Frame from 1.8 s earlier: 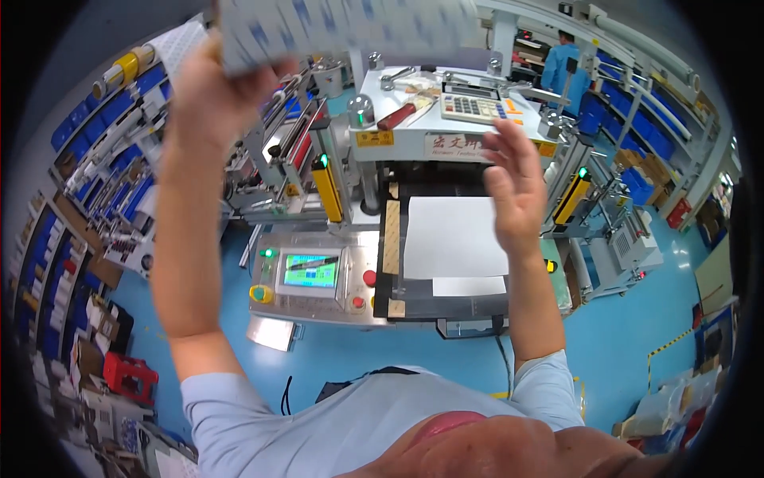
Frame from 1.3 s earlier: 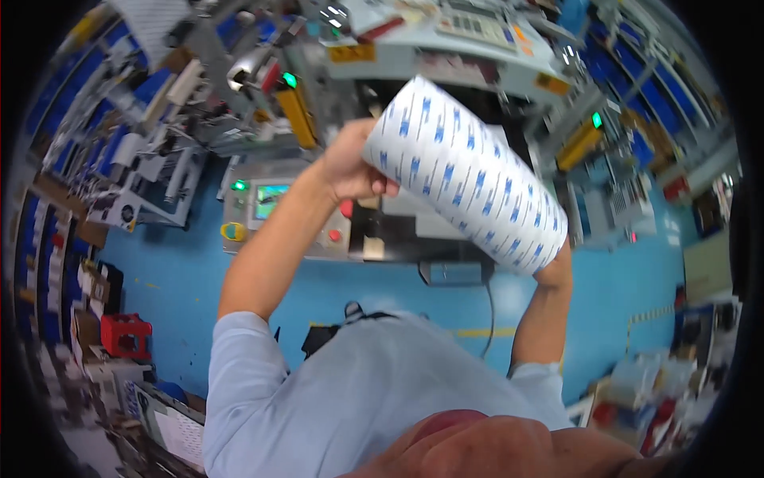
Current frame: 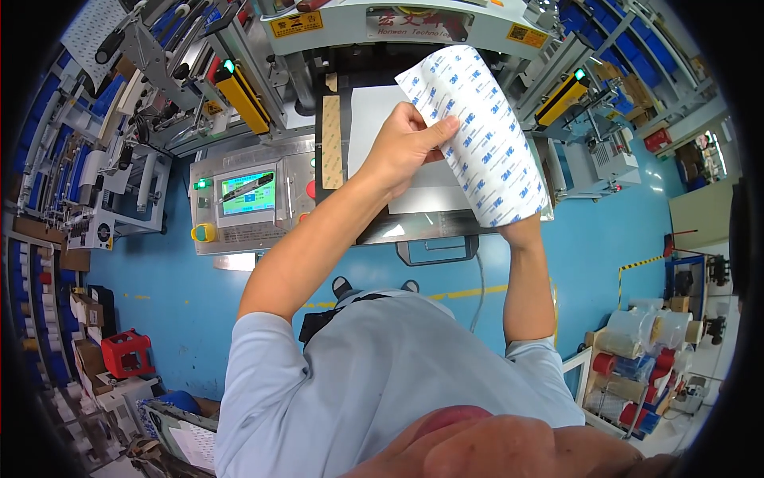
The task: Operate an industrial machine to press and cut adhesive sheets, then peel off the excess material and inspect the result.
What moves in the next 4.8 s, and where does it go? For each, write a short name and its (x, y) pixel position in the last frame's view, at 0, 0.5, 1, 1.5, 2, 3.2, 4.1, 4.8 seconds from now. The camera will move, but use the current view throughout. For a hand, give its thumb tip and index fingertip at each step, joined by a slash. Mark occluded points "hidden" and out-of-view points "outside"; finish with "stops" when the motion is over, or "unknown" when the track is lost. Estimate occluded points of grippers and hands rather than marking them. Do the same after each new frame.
roll of 3M adhesive tape: (480, 134) (512, 120) (544, 139) (493, 144) (485, 125) (497, 120) (486, 120) (482, 130)
white backing sheet: (376, 119) (420, 134) (430, 132) (357, 218) stops
left hand: (455, 116)/(434, 119) (414, 168)/(405, 137) (393, 170)/(388, 152) (453, 162)/(451, 159) (432, 136)/(421, 142) (376, 158)/(363, 160) (348, 163)/(338, 165) (352, 173)/(342, 173)
right hand: (486, 189)/(495, 154) (506, 180)/(512, 159) (547, 192)/(553, 166) (484, 207)/(497, 176) (480, 186)/(478, 166) (487, 182)/(494, 162) (511, 174)/(512, 145) (495, 175)/(500, 151)

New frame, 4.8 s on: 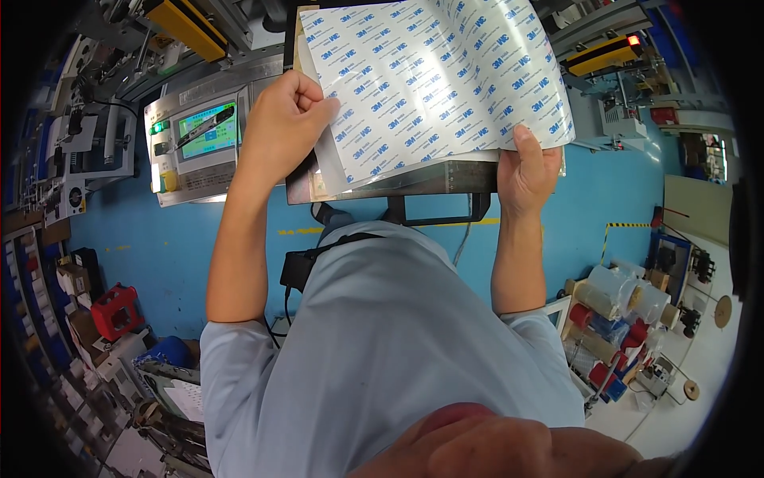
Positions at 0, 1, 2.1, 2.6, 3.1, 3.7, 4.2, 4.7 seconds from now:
roll of 3M adhesive tape: (513, 69) (508, 69) (496, 56) (522, 54) (605, 92) (685, 157) (677, 149) (633, 99)
white backing sheet: (332, 173) (332, 173) (337, 184) (354, 200) (359, 206) (390, 68) (415, 96) (424, 71)
left hand: (332, 104)/(318, 104) (332, 108)/(319, 108) (379, 118)/(372, 67) (355, 2)/outside outside/(418, 11) (367, 23)/(362, 27) (430, 22)/(425, 17) (407, 80)/(410, 46)
right hand: (520, 126)/(528, 98) (516, 123)/(524, 96) (504, 119)/(509, 96) (569, 130)/(560, 96) unknown

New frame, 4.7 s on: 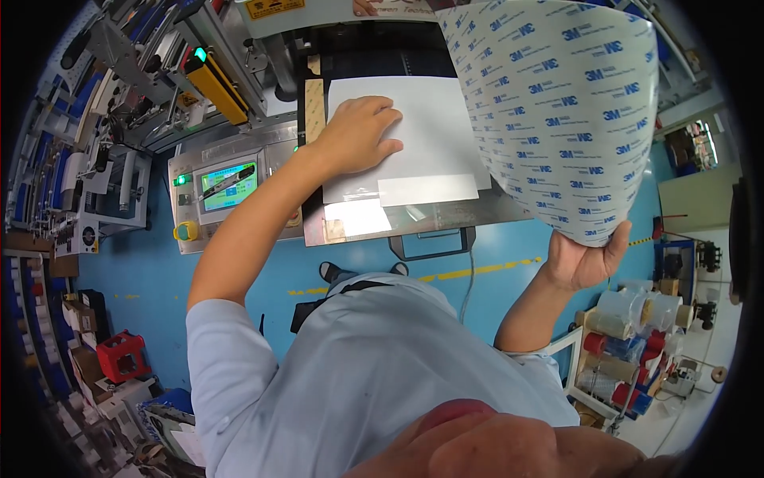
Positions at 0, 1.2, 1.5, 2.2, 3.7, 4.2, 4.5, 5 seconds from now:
roll of 3M adhesive tape: (579, 119) (534, 140) (537, 144) (525, 144) (512, 142) (493, 125) (482, 120) (454, 120)
white backing sheet: (408, 134) (364, 208) (364, 208) (364, 208) (363, 212) (377, 245) (432, 273) (454, 279)
left hand: (396, 143)/(397, 114) (384, 149)/(373, 115) (388, 153)/(378, 128) (380, 151)/(373, 129) (373, 158)/(369, 128) (390, 182)/(388, 146) (420, 220)/(419, 174) (423, 224)/(420, 181)
right hand: (627, 238)/(621, 185) (539, 192)/(549, 162) (536, 190)/(547, 164) (522, 182)/(533, 160) (500, 182)/(511, 165) (511, 175)/(516, 152) (518, 154)/(512, 132) (486, 148)/(478, 123)

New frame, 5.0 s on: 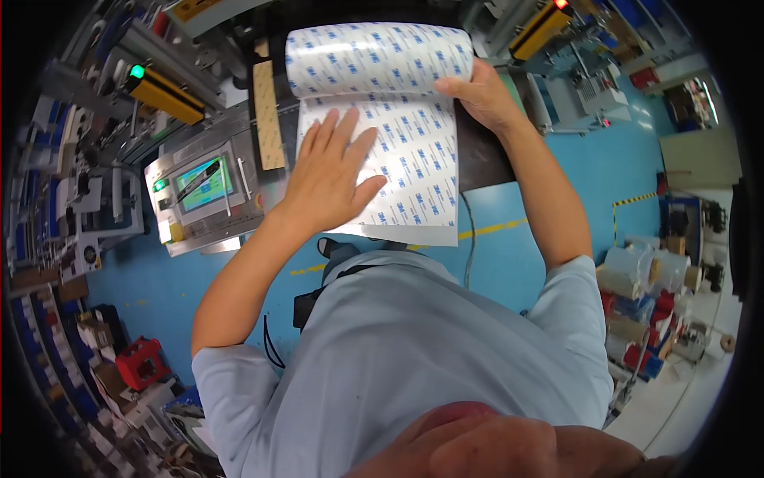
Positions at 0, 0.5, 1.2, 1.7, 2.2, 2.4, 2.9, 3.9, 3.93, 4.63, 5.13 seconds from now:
roll of 3M adhesive tape: (380, 60) (360, 52) (344, 61) (344, 61) (344, 61) (344, 61) (347, 70) (385, 59) (387, 61) (392, 68) (392, 68)
white backing sheet: (394, 234) (363, 256) stops
slim black utility knife: (199, 180) (170, 205) (189, 166) (330, 105) (357, 115) (345, 124) (405, 93) (520, 72) (520, 75) (462, 102) (517, 96)
left hand: (379, 179)/(370, 134) (220, 170)/(212, 159) (197, 173)/(191, 166) (350, 109)/(343, 91) (383, 193)/(373, 141) (386, 195)/(372, 143) (389, 192)/(375, 141) (389, 176)/(372, 130) (390, 177)/(374, 131) (391, 186)/(381, 135) (388, 186)/(379, 136)
right hand: (438, 86)/(429, 62) (471, 60)/(462, 49) (497, 69)/(516, 56) (386, 121)/(356, 87) (401, 134)/(390, 113) (396, 139)/(370, 115) (433, 113)/(431, 93) (467, 74)/(499, 94) (471, 75)/(501, 95) (455, 114)/(472, 112) (461, 88)/(496, 106)

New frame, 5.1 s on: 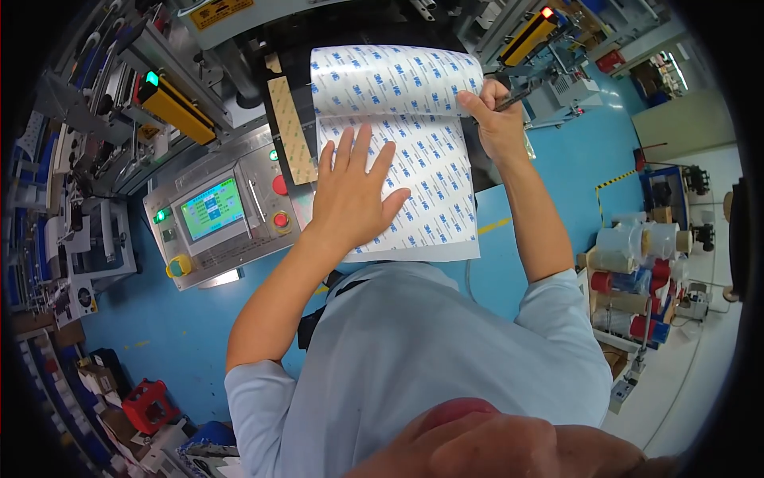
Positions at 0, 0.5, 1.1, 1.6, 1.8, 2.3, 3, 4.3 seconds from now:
roll of 3M adhesive tape: (396, 81) (392, 76) (392, 76) (392, 76) (392, 76) (397, 95) (540, 71) (525, 81)
white backing sheet: (424, 253) (424, 253) (424, 253) (424, 253) (424, 253) (424, 253) (444, 84) (461, 94)
slim black utility knife: (513, 100) (433, 125) (350, 123) (401, 120) (465, 122) (493, 90) (605, 139) (594, 143)
cut 3M adhesive sheet: hidden hidden hidden hidden (404, 187) (404, 187) (370, 117) (390, 105)
left hand: (401, 191)/(388, 146) (405, 194)/(387, 149) (406, 194)/(386, 149) (407, 194)/(389, 148) (404, 193)/(386, 148) (396, 194)/(384, 148) (382, 119)/(379, 83) (405, 111)/(405, 85)
right hand: (459, 96)/(491, 110) (426, 141)/(437, 127) (393, 142)/(367, 114) (441, 144)/(417, 117) (496, 149)/(475, 120) (471, 102)/(470, 101) (590, 126)/(576, 115) (577, 131)/(564, 120)

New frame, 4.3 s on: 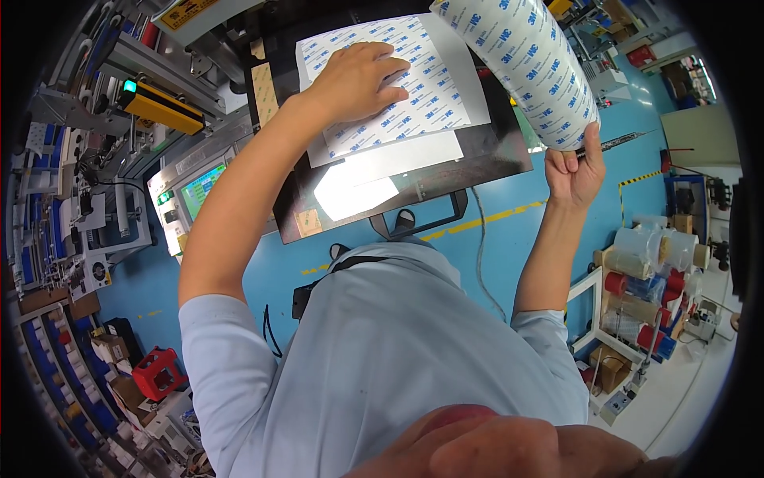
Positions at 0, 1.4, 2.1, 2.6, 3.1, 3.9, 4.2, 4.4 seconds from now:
white backing sheet: (460, 74) (466, 69) (466, 69) (466, 69) (466, 69) (446, 43) (446, 42) (448, 51)
slim black utility knife: (615, 142) (525, 25) (561, 89) (557, 128) hidden hidden hidden hidden
cut 3M adhesive sheet: (384, 86) (387, 82) (387, 82) (387, 82) (387, 82) (378, 76) (375, 67) (378, 80)
right hand: (595, 126)/(582, 111) (484, 15)/(446, 6) (527, 91)/(508, 83) (571, 126)/(559, 130) (505, 130)/(505, 115) (454, 104)/(447, 85) (458, 90)/(445, 73) (466, 107)/(452, 90)

